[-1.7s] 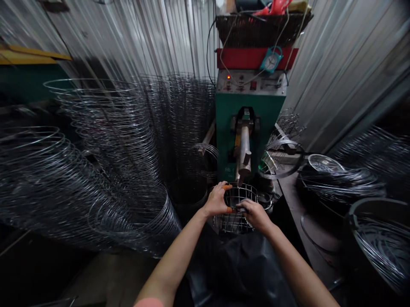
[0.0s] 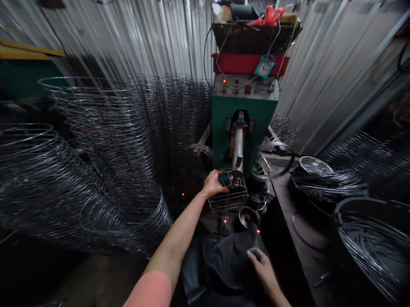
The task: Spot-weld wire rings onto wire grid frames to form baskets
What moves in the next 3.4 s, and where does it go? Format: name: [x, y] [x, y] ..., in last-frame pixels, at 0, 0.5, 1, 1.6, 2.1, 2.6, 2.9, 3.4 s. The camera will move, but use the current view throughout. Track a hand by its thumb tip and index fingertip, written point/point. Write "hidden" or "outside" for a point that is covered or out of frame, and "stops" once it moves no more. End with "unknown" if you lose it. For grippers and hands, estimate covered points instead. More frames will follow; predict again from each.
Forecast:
round wire basket: [227, 193] [228, 208] [228, 207] [229, 209] [234, 207] [185, 249] [89, 201] [106, 209]
rectangular wire grid frame: hidden hidden hidden hidden hidden [237, 232] [229, 240] [208, 261]
left hand: [228, 193]/[222, 174] [228, 210]/[225, 186] [224, 182]/[221, 176] [229, 180]/[222, 184] [224, 194]/[227, 195] [172, 222]/[180, 221] [64, 170]/[79, 166] [138, 213]/[144, 213]
right hand: [248, 252]/[247, 258] [246, 260]/[244, 264] [248, 190]/[245, 189] [237, 181]/[237, 185] [242, 183]/[247, 188] [235, 193]/[242, 198] unknown

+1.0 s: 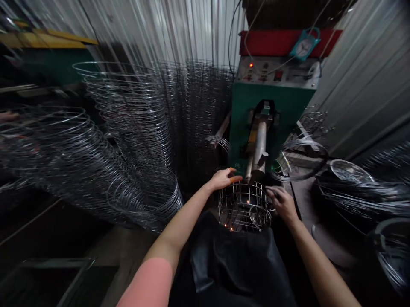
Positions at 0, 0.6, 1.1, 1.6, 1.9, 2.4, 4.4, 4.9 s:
round wire basket: [243, 206] [243, 208] [250, 207] [200, 249] [113, 185] [129, 191] hidden hidden
rectangular wire grid frame: hidden hidden hidden [257, 238] [248, 248] [225, 270] hidden outside
left hand: [242, 179]/[238, 172] [246, 178]/[238, 180] [241, 192]/[243, 193] [189, 218]/[196, 219] [91, 153]/[105, 150] [155, 199]/[161, 200] [226, 181]/[227, 170] [221, 185]/[226, 180]
right hand: [268, 191]/[264, 189] [255, 179]/[254, 183] [262, 183]/[265, 188] [253, 193]/[260, 199] unknown

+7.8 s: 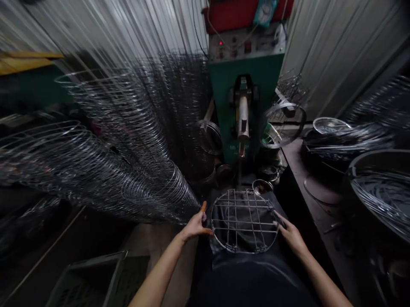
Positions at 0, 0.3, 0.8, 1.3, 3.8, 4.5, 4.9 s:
rectangular wire grid frame: [243, 222] [243, 222] [243, 222] [242, 220] [244, 199] stops
round wire base with crossbars: hidden [174, 178] [244, 207] [243, 215] hidden [244, 202] [245, 215]
thin wire ring: hidden hidden hidden hidden hidden [286, 122] [290, 174]
left hand: [214, 230]/[204, 200] [149, 185]/[152, 176] [208, 187]/[214, 182] [216, 204]/[215, 196] unknown
right hand: [274, 221]/[272, 211] [282, 201]/[279, 192] [279, 194]/[276, 185] [273, 205]/[269, 198] [286, 108]/[284, 108] [297, 102]/[290, 97] [338, 158]/[332, 149]

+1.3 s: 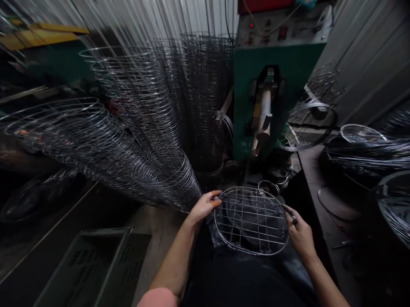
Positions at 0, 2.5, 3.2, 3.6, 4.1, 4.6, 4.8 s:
rectangular wire grid frame: [250, 223] [253, 201] [253, 201] [253, 201] [249, 220] stops
round wire base with crossbars: [251, 218] hidden [253, 204] [252, 218] [249, 217] stops
thin wire ring: hidden hidden [313, 126] [312, 183] [250, 219] stops
right hand: [285, 213]/[280, 205] [315, 109]/[312, 110] [332, 104]/[324, 97] [378, 175]/[371, 164] [283, 215]/[279, 210] [281, 216]/[278, 207] [280, 218]/[277, 209]

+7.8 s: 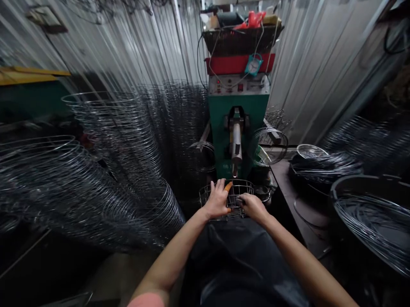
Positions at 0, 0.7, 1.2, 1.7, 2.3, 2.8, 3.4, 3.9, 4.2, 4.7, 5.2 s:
rectangular wire grid frame: [229, 203] [232, 197] [229, 195] [229, 189] [229, 185] [229, 186] [227, 184] [235, 203] [237, 202] [235, 194] [233, 188]
round wire base with crossbars: [229, 211] [232, 204] [228, 203] [228, 197] [228, 192] [229, 193] [229, 190] [235, 211] [238, 209] [235, 202] [232, 197]
left hand: [234, 212]/[232, 184] [232, 206]/[229, 180] [232, 199]/[229, 176] [232, 192]/[227, 170] [232, 184]/[227, 165] [232, 185]/[225, 165] [219, 194]/[208, 179] [228, 214]/[225, 187] [231, 211]/[228, 185] [231, 199]/[227, 177] [231, 190]/[227, 172]
right hand: [239, 202]/[235, 203] [242, 203]/[232, 201] [238, 194]/[233, 193] [241, 187]/[238, 183] [242, 178]/[243, 176] [268, 203]/[268, 202] [261, 226]/[257, 222] [239, 206]/[235, 206] [245, 210]/[234, 203] [241, 196]/[234, 195] [239, 187]/[234, 186]

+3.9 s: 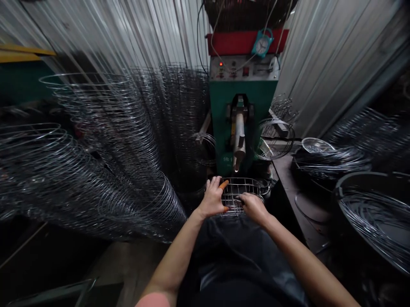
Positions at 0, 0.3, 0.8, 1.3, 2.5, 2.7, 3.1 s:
rectangular wire grid frame: [236, 199] [239, 197] [237, 190] [234, 183] [232, 179] [237, 196] [239, 196]
round wire base with crossbars: [236, 207] [239, 205] [236, 198] [233, 192] [234, 187] [238, 204] [239, 204]
left hand: [228, 209]/[227, 182] [232, 206]/[229, 180] [232, 194]/[228, 171] [232, 185]/[228, 166] [224, 194]/[212, 172] [229, 210]/[225, 183] [230, 208]/[227, 180]
right hand: [240, 202]/[236, 202] [246, 206]/[235, 199] [242, 191]/[235, 190] [241, 182]/[235, 181] [263, 220]/[258, 212] [249, 204]/[243, 194] [243, 203]/[235, 198]

